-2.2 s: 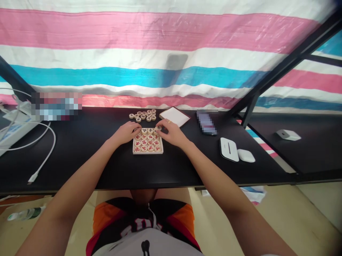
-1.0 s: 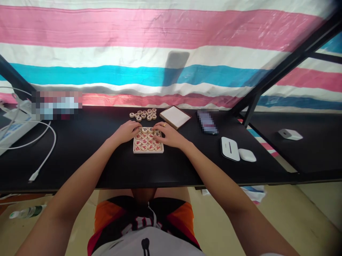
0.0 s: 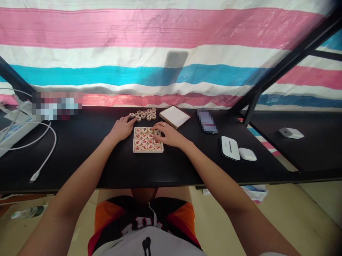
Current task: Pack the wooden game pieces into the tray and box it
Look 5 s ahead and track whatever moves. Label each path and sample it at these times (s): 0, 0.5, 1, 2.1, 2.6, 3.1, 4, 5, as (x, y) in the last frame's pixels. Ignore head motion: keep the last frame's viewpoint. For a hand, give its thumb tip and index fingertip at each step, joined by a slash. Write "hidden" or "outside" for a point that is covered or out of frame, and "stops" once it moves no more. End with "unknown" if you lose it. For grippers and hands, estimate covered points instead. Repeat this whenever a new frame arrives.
round wooden chess piece: (138, 119) (135, 123) (133, 124) (138, 129) stops
round wooden chess piece: (132, 114) (132, 114) (132, 114) (132, 114) (132, 114) (132, 115) (138, 129) (138, 133)
left hand: (133, 125)/(136, 117) (135, 125)/(134, 124) (134, 127)/(133, 126) (141, 132)/(142, 128) (145, 131)/(143, 126) (131, 123)/(134, 116) (145, 130)/(146, 127) (144, 136)/(146, 129)

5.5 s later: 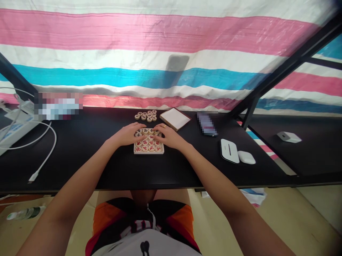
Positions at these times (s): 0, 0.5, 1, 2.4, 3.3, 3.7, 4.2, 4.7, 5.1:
round wooden chess piece: (137, 117) (137, 117) (138, 116) (143, 133) stops
left hand: (146, 137)/(147, 127) (134, 124)/(135, 117) (135, 125)/(138, 117) (148, 137)/(148, 134) (149, 135)/(148, 134) (146, 131)/(147, 132) (136, 124)/(137, 125) (135, 125)/(138, 124) (134, 121)/(143, 116)

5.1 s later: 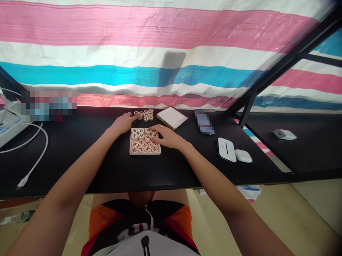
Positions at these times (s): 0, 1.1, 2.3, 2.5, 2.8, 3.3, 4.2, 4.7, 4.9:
round wooden chess piece: (140, 117) (147, 134) stops
round wooden chess piece: (151, 118) (151, 118) (151, 118) (151, 118) (151, 118) (151, 118) (151, 118) (157, 124) (160, 126)
left hand: (130, 121)/(139, 116) (149, 139)/(148, 138) (143, 129)/(145, 126) (141, 144)/(142, 124) (145, 140)/(143, 129) (144, 139)/(143, 127) (134, 125)/(137, 127) (137, 128)/(139, 129) (135, 128)/(139, 128)
right hand: (152, 139)/(148, 130) (152, 140)/(148, 130) (151, 139)/(148, 130) (151, 139)/(148, 129) (150, 139)/(148, 128) (150, 138)/(148, 128) (154, 128)/(149, 120) (157, 126)/(153, 124) (159, 127)/(157, 124)

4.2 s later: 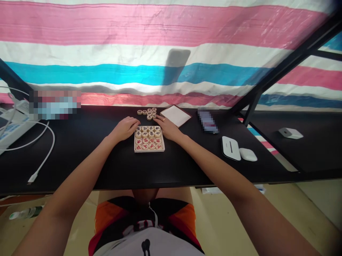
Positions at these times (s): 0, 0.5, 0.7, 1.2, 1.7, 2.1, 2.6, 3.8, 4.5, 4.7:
round wooden chess piece: (154, 117) (161, 122) (163, 124) (156, 139) (158, 138) stops
round wooden chess piece: (150, 117) (150, 117) (150, 117) (150, 117) (150, 117) (150, 117) (150, 116) (156, 132) (153, 137) (153, 139)
right hand: (157, 126)/(153, 119) (161, 125)/(157, 122) (163, 125)/(161, 122) (150, 143)/(154, 142) (154, 142)/(158, 141) (152, 134)/(147, 128) (155, 128)/(149, 119) (151, 136)/(149, 128) (149, 144)/(143, 131) (152, 129)/(147, 125)

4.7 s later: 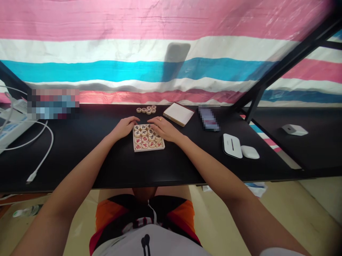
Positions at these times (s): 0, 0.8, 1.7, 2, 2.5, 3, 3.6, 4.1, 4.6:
round wooden chess piece: (139, 110) (127, 115) (140, 138) (137, 134) (137, 137) hidden hidden (140, 139) (140, 139)
round wooden chess piece: (144, 110) (144, 110) (144, 110) (144, 110) (144, 110) (144, 110) (144, 110) (144, 110) (137, 116)
left hand: (134, 122)/(139, 122) (127, 120)/(130, 116) (148, 143)/(145, 141) (144, 144)/(147, 122) (142, 142)/(144, 125) (149, 142)/(149, 124) (152, 143)/(152, 124) (148, 117)/(151, 112) (138, 119)/(140, 116)
right hand: (151, 127)/(146, 123) (157, 122)/(151, 123) (155, 123)/(151, 125) (155, 123)/(151, 125) (154, 123)/(150, 125) (153, 124)/(150, 125) (153, 124)/(151, 127) (156, 121)/(155, 126) (156, 120)/(154, 126)

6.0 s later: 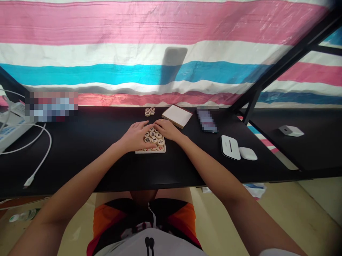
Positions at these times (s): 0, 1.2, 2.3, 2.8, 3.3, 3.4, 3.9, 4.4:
round wooden chess piece: (148, 114) (142, 113) (142, 148) (138, 145) (140, 148) stops
round wooden chess piece: (152, 112) (152, 112) (152, 112) (152, 112) (151, 113) (151, 113) (158, 120) (154, 146)
left hand: (156, 147)/(154, 126) (144, 116)/(145, 116) (145, 152)/(147, 149) (144, 150)/(144, 148) (142, 134)/(141, 136) (140, 131)/(140, 131) (137, 128)/(141, 128) (136, 128)/(140, 128)
right hand: (154, 125)/(153, 128) (157, 121)/(153, 124) (158, 122)/(153, 123) (158, 122)/(153, 123) (154, 120)/(148, 115) (152, 118)/(146, 113) (158, 121)/(155, 120) (153, 152)/(153, 148)

